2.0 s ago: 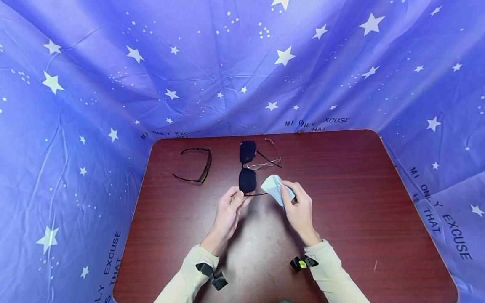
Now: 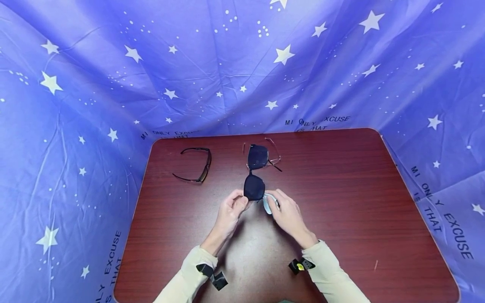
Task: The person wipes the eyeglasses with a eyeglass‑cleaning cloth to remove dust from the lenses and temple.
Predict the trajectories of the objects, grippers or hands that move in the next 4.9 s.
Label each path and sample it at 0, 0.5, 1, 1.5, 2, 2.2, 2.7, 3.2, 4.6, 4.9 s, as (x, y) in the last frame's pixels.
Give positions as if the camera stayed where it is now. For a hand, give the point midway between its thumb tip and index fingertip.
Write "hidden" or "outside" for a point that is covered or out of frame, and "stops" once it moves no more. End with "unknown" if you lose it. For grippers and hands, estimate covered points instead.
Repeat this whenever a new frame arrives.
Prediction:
dark-lens sunglasses with thin arms: (255, 172) (256, 171) (256, 171) (254, 174) (264, 182) (272, 188) (268, 184) stops
light blue cleaning cloth: (268, 203) (265, 206) (264, 208) (274, 201) (278, 186) (273, 177) (280, 189) stops
left hand: (256, 199) (256, 198) (257, 199) (253, 199) (260, 207) (264, 212) (261, 209) stops
right hand: (272, 195) (268, 196) (267, 198) (280, 196) (288, 180) (296, 175) (292, 182) stops

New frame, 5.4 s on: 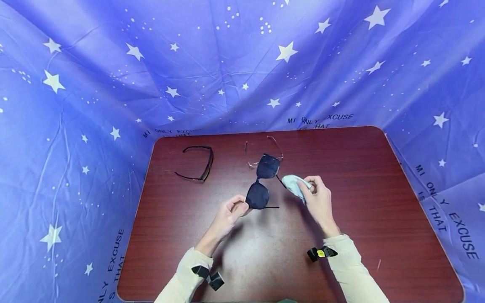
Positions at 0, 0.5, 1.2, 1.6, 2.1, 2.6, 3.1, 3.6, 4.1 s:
dark-lens sunglasses with thin arms: (261, 180) (267, 195) (266, 191) (266, 190) (267, 191) (265, 189) (265, 190) (255, 181) (244, 170)
light blue cleaning cloth: (295, 186) (288, 173) (280, 177) (279, 190) (277, 174) (277, 168) (277, 172) (277, 197) (290, 204)
left hand: (255, 207) (258, 218) (258, 215) (258, 214) (259, 214) (259, 213) (258, 214) (249, 205) (239, 190)
right hand: (308, 183) (298, 172) (288, 178) (288, 183) (288, 178) (287, 171) (286, 175) (288, 192) (303, 200)

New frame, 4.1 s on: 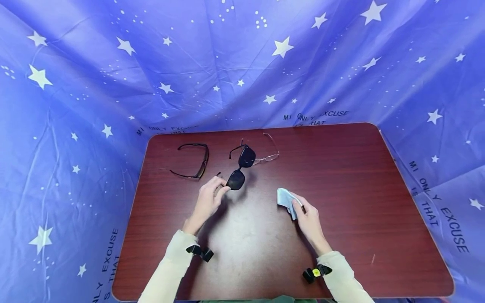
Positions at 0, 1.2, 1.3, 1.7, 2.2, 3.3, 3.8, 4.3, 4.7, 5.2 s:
dark-lens sunglasses with thin arms: (240, 168) (236, 181) (235, 177) stops
clear wire-frame eyeglasses: (262, 159) (262, 159) (262, 159) (262, 159) (262, 159) (266, 148) (276, 149) (276, 163) (275, 168) (274, 168)
light blue cleaning cloth: (286, 201) (287, 203) (288, 202) (289, 202) (292, 202) (293, 203) (300, 181) (272, 177) (269, 182) (268, 180)
left hand: (235, 188) (231, 195) (232, 195) (235, 175) (253, 159) (260, 153) (266, 163) (268, 183) stops
right hand: (299, 197) (300, 199) (300, 199) (301, 198) (305, 199) (306, 199) (314, 177) (280, 175) (277, 181) (276, 181)

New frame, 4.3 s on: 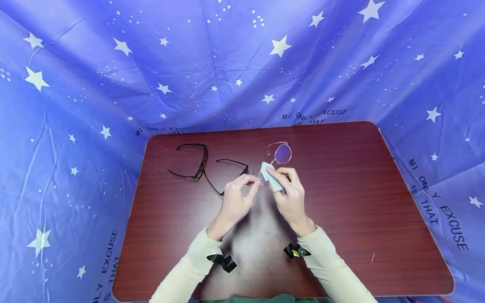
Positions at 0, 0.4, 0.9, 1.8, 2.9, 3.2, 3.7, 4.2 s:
clear wire-frame eyeglasses: (274, 162) (274, 168) (272, 168) (273, 170) (266, 169) (271, 173) stops
light blue cleaning cloth: (271, 177) (268, 182) (267, 180) (263, 189) (285, 173) stops
left hand: (266, 183) (266, 186) (264, 186) (262, 186) (256, 185) (260, 189) stops
right hand: (279, 175) (275, 181) (275, 181) (271, 188) (295, 175) (290, 171) stops

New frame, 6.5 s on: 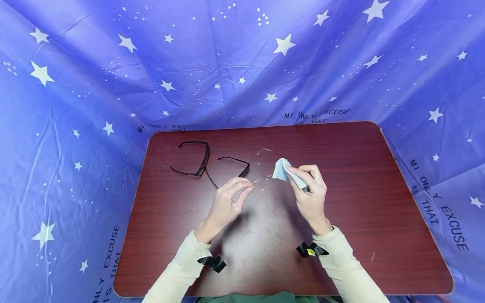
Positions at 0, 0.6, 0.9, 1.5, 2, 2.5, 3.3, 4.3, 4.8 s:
clear wire-frame eyeglasses: (265, 177) (276, 170) (275, 171) (277, 173) (276, 172) (276, 174) (275, 175) (271, 176) (271, 178)
light blue cleaning cloth: (286, 172) (266, 179) (265, 180) (262, 180) (262, 180) (264, 179) (262, 183) (283, 173) (287, 173)
right hand: (296, 173) (272, 176) (265, 181) (264, 182) (263, 180) (266, 181) (264, 184) (286, 171) (291, 176)

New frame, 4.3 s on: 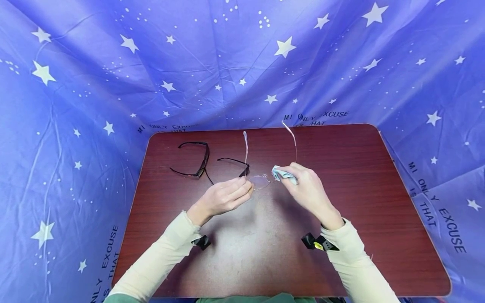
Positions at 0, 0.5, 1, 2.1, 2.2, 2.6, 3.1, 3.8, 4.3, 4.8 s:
light blue cleaning cloth: (283, 174) (287, 174) (286, 176) (287, 177) (283, 179) (288, 179) (303, 166) (268, 181) stops
right hand: (286, 172) (291, 177) (291, 178) (290, 180) (289, 181) (292, 180) (313, 161) (280, 180) (277, 180) (275, 181)

